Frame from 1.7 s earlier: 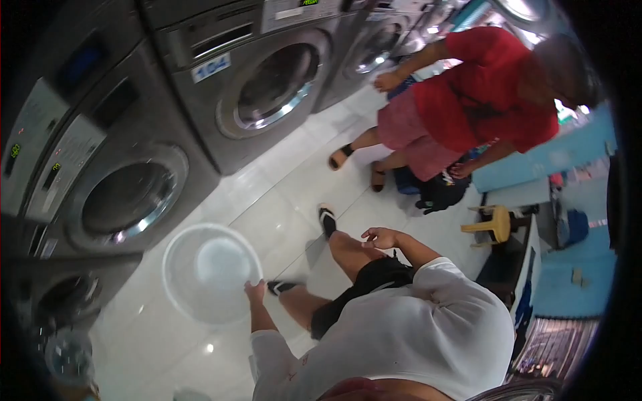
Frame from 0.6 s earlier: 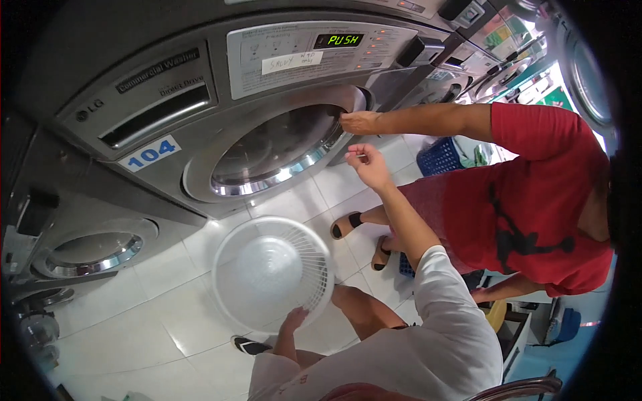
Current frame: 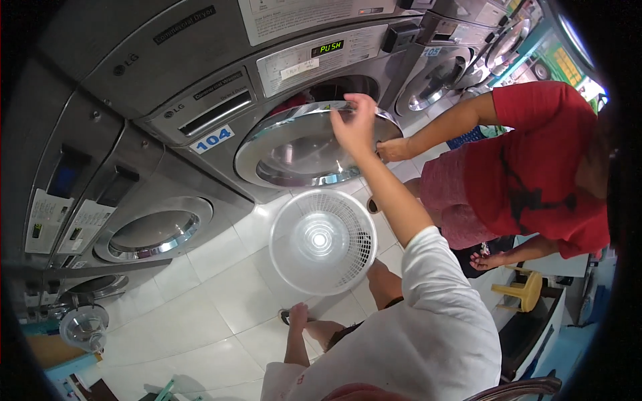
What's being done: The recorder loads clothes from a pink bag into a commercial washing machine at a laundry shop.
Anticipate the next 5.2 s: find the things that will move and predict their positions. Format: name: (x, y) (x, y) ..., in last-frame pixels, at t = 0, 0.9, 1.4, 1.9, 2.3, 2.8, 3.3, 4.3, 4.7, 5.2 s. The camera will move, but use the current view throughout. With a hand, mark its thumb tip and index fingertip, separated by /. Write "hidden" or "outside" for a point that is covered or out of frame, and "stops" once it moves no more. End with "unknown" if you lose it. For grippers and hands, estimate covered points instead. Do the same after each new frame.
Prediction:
round washer door with glass window: (316, 145) (315, 198) (312, 216) (300, 260) (268, 265) (238, 254) (220, 251) (211, 251) (206, 241) (206, 242)
left hand: (305, 307)/(304, 305) (294, 344)/(295, 343) (329, 355)/(325, 352) (321, 362)/(315, 357) (273, 358)/(258, 351) (206, 302)/(193, 296) (313, 332)/(308, 325) (196, 278)/(165, 281) (219, 275)/(188, 272) (227, 284)/(194, 275)
right hand: (332, 113)/(351, 94) (365, 220)/(380, 199) (349, 252)/(352, 234) (303, 301)/(304, 284) (248, 320)/(255, 302) (371, 338)/(376, 331) (437, 329)/(437, 329) (396, 364)/(387, 341) unknown

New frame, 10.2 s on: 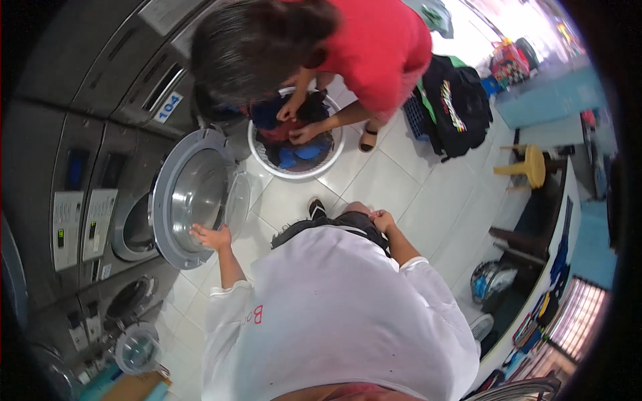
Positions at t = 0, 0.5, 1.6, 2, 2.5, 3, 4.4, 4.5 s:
round washer door with glass window: (197, 198) (196, 198) (184, 211) (184, 211) (184, 211) (184, 211) (203, 199) (202, 199)
left hand: (222, 225)/(193, 225) (263, 224)/(249, 215) (338, 113)/(338, 110) (327, 141)/(324, 141) (324, 222)/(314, 219) unknown
right hand: (370, 217)/(373, 219) (365, 225)/(375, 219) (401, 218)/(419, 208) (401, 216)/(419, 206) (412, 193)/(411, 199) (405, 182)/(403, 187) (398, 202)/(398, 203) (396, 200)/(396, 200)

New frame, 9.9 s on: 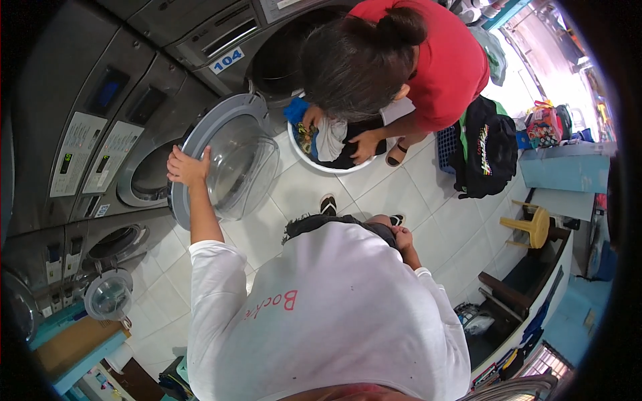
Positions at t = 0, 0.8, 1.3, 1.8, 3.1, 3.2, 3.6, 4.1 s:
round washer door with glass window: (223, 161) (215, 163) (215, 163) (215, 163) (215, 163) (215, 163) (215, 163) (232, 138)
white handwritten tape label: (289, 3) (295, 2) outside (351, 125) hidden hidden hidden hidden
left hand: (208, 148)/(174, 147) (292, 3)/(295, 10) outside (356, 118)/(355, 120) (388, 212)/(374, 204) (382, 215)/(367, 203) (316, 197)/(311, 185) (198, 120)/(181, 120)
right hand: (393, 226)/(393, 228) (399, 241)/(397, 243) (399, 258)/(398, 257) (396, 248)/(397, 248) (378, 301)/(381, 304) (378, 299)/(381, 303) (381, 283)/(380, 284) (368, 209)/(369, 210)

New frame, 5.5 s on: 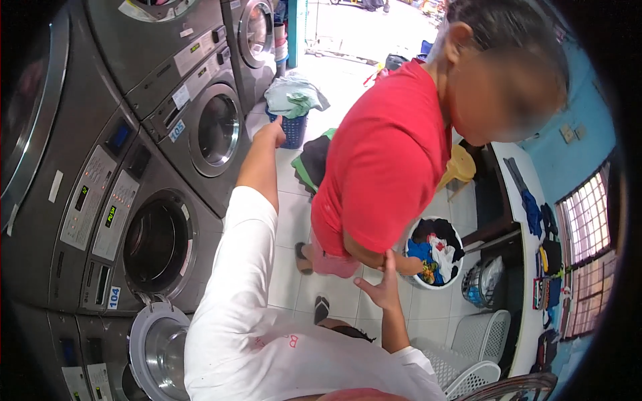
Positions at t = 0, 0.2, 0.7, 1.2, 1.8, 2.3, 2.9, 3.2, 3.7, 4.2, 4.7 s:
left hand: (279, 142)/(281, 117) (291, 137)/(295, 111) (255, 175)/(249, 156) (252, 352)/(251, 349) (241, 369)/(242, 367) (230, 344)/(231, 346) (236, 356)/(238, 358) (239, 360)/(239, 362) (210, 322)/(210, 323) outside unknown
right hand: (357, 280)/(389, 244) (355, 283)/(379, 244) (336, 306)/(338, 295) (297, 326)/(300, 315) (289, 336)/(290, 335) (307, 334)/(308, 337) (305, 330)/(305, 333) (302, 332)/(304, 337) (311, 337)/(310, 339) stops

